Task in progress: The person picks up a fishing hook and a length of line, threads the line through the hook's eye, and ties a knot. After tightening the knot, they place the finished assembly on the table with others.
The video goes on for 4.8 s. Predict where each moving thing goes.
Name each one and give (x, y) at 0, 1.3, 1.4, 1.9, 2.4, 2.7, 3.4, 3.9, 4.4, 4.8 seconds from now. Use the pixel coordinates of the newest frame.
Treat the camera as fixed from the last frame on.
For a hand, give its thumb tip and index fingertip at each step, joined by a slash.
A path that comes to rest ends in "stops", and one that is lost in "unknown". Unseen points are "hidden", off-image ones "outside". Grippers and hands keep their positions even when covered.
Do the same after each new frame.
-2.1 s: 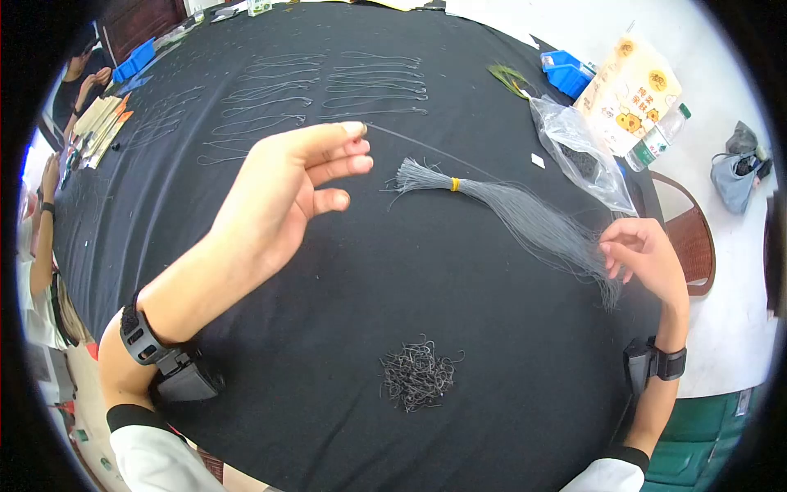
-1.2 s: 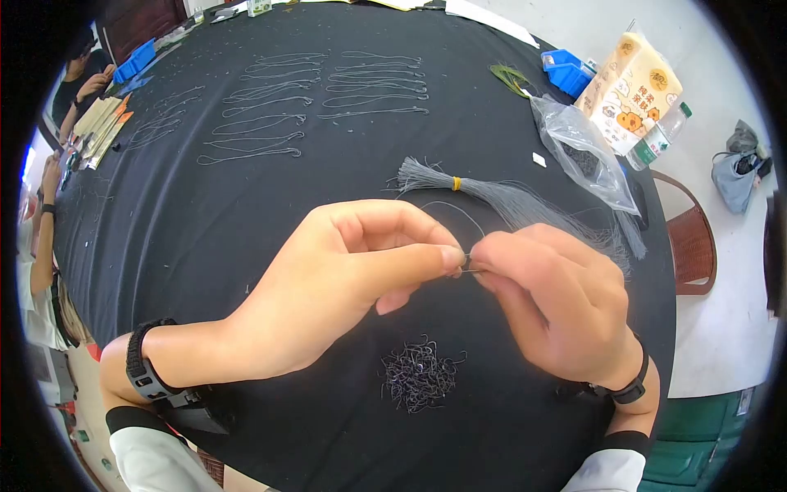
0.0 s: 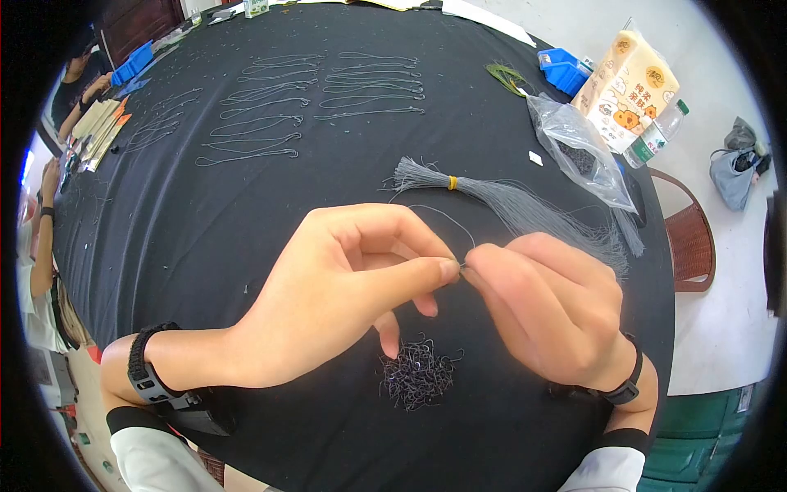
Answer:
small metal fishing hook: (461, 266) (455, 227) (455, 228) (453, 228) (448, 221) stops
length of thin gray fishing line: (465, 231) (449, 268) (456, 262) (443, 304) (448, 294) (454, 294) (450, 258) (451, 267) (454, 252) (458, 254)
left hand: (443, 268)/(446, 264) (439, 228)/(441, 234) (436, 226)/(442, 229) (434, 226)/(437, 230) (431, 223)/(435, 216) (427, 224)/(430, 218) (410, 227)/(423, 217) stops
right hand: (485, 282)/(483, 250) (472, 247)/(450, 248) (478, 241)/(455, 248) (478, 241)/(462, 251) (462, 257)/(458, 265) (465, 256)/(455, 265) (460, 285)/(458, 280) (453, 299)/(448, 281) (440, 292)/(441, 284) (460, 278)/(457, 288)

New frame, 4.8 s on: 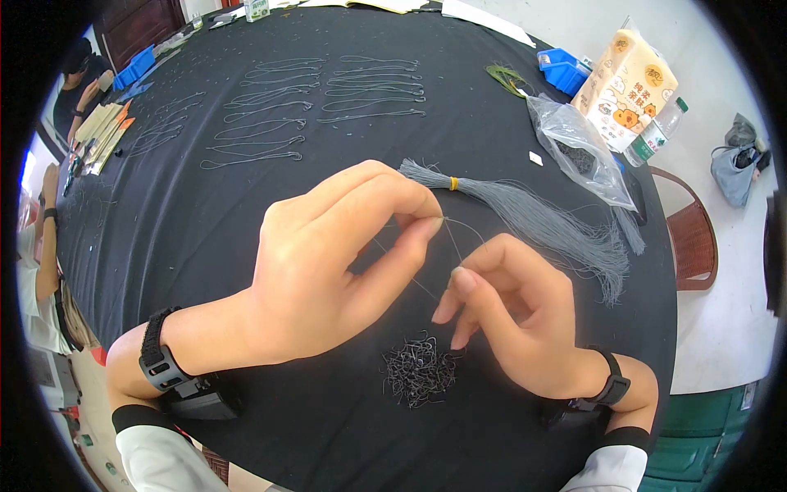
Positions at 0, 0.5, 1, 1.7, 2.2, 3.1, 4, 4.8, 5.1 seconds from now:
small metal fishing hook: (444, 219) (443, 219) (455, 245) (469, 276) (462, 259) (470, 277) (462, 261) (477, 281) (477, 287)
length of thin gray fishing line: (457, 253) (454, 261) (451, 272) (482, 278) (463, 264) (481, 266) (483, 265) (489, 269) (487, 271)
left hand: (410, 222)/(423, 215) (405, 223)/(421, 212) (419, 247)/(437, 236) (431, 273)/(450, 266) (423, 257)/(442, 248) (428, 276)/(454, 267) (425, 259)/(446, 252) (430, 279)/(462, 272) (434, 283)/(461, 277)
right hand: (460, 276)/(458, 286) (461, 295)/(466, 286) (468, 301)/(470, 284) (477, 254)/(477, 245) (464, 291)/(455, 277) (492, 252)/(489, 237) (476, 306)/(472, 291) (507, 255)/(506, 238) (507, 261)/(507, 244)

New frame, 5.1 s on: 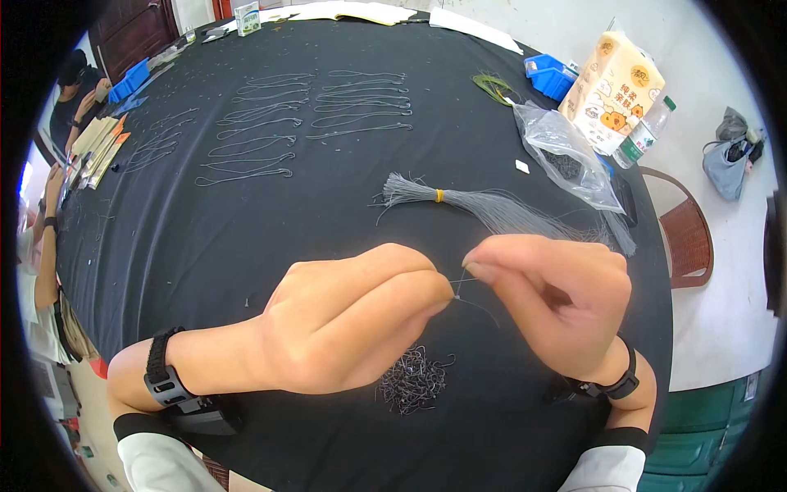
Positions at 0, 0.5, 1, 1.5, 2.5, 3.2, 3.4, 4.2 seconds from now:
small metal fishing hook: (455, 296) (433, 252) (443, 278) (453, 297) (447, 286) (459, 296) (458, 298) (448, 289)
length of thin gray fishing line: (464, 280) (440, 270) (464, 283) (463, 283) (464, 295) (466, 280) (465, 280) (468, 301)
left hand: (415, 293)/(437, 287) (393, 259)/(409, 250) (409, 282)/(422, 272) (406, 298)/(432, 286) (403, 286)/(429, 275) (412, 296)/(444, 292) (415, 298)/(440, 290) (408, 291)/(432, 281)
right hand: (485, 270)/(481, 254) (473, 297)/(461, 279) (464, 324)/(444, 292) (492, 278)/(482, 257) (455, 335)/(438, 304) (487, 268)/(485, 248) (484, 267)/(479, 248) (467, 347)/(450, 323)

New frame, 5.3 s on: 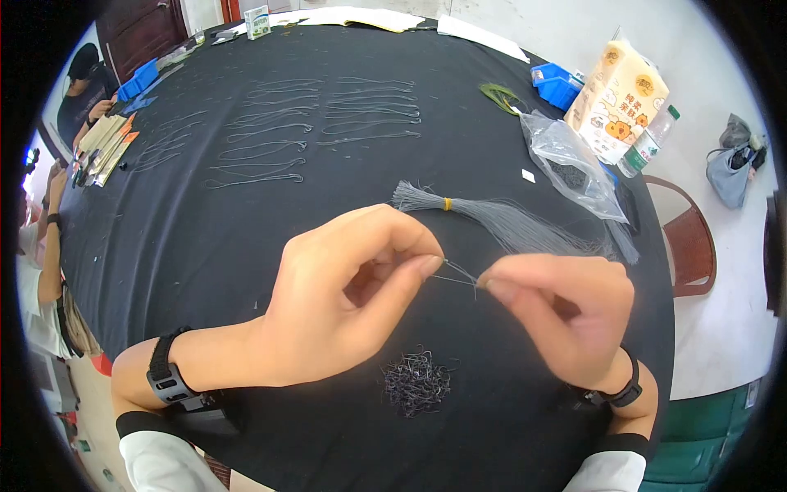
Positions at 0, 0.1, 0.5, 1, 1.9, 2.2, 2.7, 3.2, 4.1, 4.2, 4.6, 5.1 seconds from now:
small metal fishing hook: (444, 260) (446, 266) (420, 255) (430, 272) (436, 268) (448, 299) (432, 272) (436, 275) (437, 283) (441, 280) stops
length of thin gray fishing line: (461, 278) (474, 286) (451, 298) (463, 300) (474, 304) (474, 310) (478, 296) (461, 301) (453, 299) (463, 304) (463, 306) (459, 300)
left hand: (414, 266)/(423, 258) (423, 273)/(426, 266) (412, 257)/(414, 259) (418, 271)/(419, 273) (410, 267)/(420, 258) (429, 300)/(437, 289) (418, 275)/(420, 268) (419, 280)/(425, 272) (422, 285)/(426, 276) (424, 284)/(427, 277) (426, 285)/(429, 274) (426, 281)/(434, 273)
right hand: (499, 284)/(492, 273) (508, 255)/(495, 250) (488, 265)/(476, 266) (498, 244)/(483, 250) (487, 258)/(475, 256) (468, 281)/(462, 279) (492, 262)/(484, 259) (478, 294)/(470, 290) (468, 298)/(466, 296) (473, 293)/(470, 292) (476, 287)/(469, 290) (476, 291)/(470, 296)

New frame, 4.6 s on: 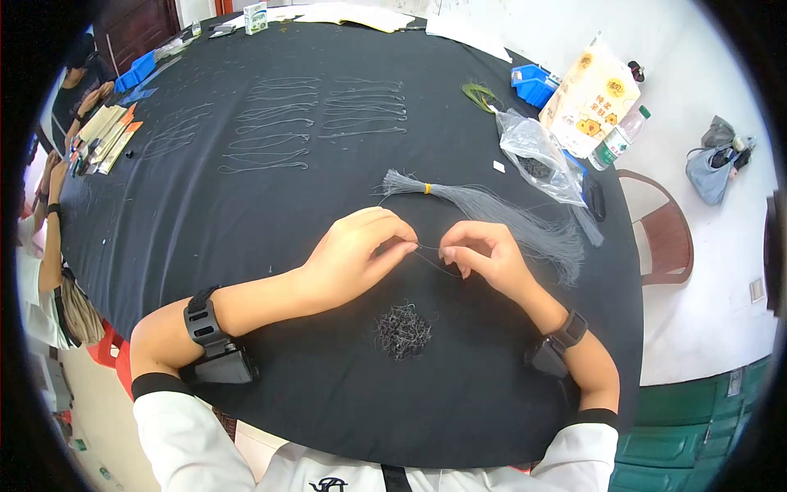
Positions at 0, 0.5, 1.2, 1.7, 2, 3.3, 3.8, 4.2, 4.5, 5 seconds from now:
small metal fishing hook: (418, 245) (420, 242) (422, 252) (426, 259) (425, 260) (424, 261) (433, 289) (426, 237) (426, 238) (426, 226)
length of thin gray fishing line: (438, 267) (435, 262) (425, 252) (428, 256) (427, 258) (426, 261) (381, 231) (444, 278) (440, 280) (422, 249)
left hand: (409, 249)/(411, 241) (408, 246)/(414, 239) (406, 258)/(417, 248) (413, 266)/(420, 251) (409, 266)/(420, 254) (409, 266)/(418, 257) (417, 288)/(424, 279) (406, 243)/(412, 237) (405, 244)/(411, 238) (412, 227)/(419, 225)
right hand: (448, 252)/(443, 255) (449, 257)/(444, 261) (430, 254)/(424, 267) (432, 264)/(430, 269) (431, 265)/(426, 270) (432, 266)/(427, 273) (406, 226)/(400, 212) (362, 241)/(358, 225) (400, 217)/(404, 212) (444, 178)/(429, 163)

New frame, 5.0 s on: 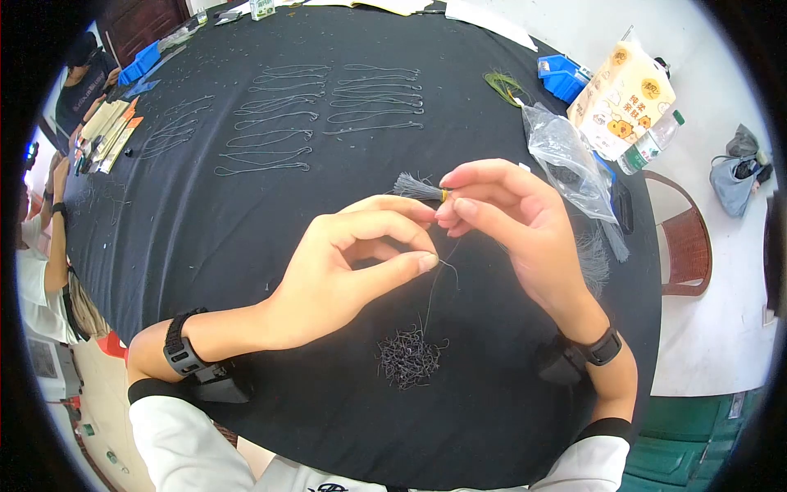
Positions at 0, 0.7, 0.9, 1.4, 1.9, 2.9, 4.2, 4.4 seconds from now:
small metal fishing hook: (440, 260) (412, 204) (386, 163) (398, 188) (427, 235) (346, 107) (440, 280) (440, 274)
length of thin gray fishing line: (433, 289) (476, 231) (478, 203) (510, 282) (449, 277) (468, 161) (438, 297) (424, 307)
left hand: (423, 261)/(431, 258) (389, 214)/(398, 206) (356, 164)/(374, 160) (370, 187)/(385, 183) (402, 244)/(409, 232) (324, 103)/(342, 121) (427, 281)/(429, 279) (425, 274)/(429, 270)
right hand: (465, 203)/(448, 181) (609, 223)/(603, 213) (620, 246)/(618, 238) (607, 240)/(613, 215) (480, 310)/(462, 309) (597, 247)/(585, 258) (460, 313)/(461, 285) (462, 321)/(458, 302)

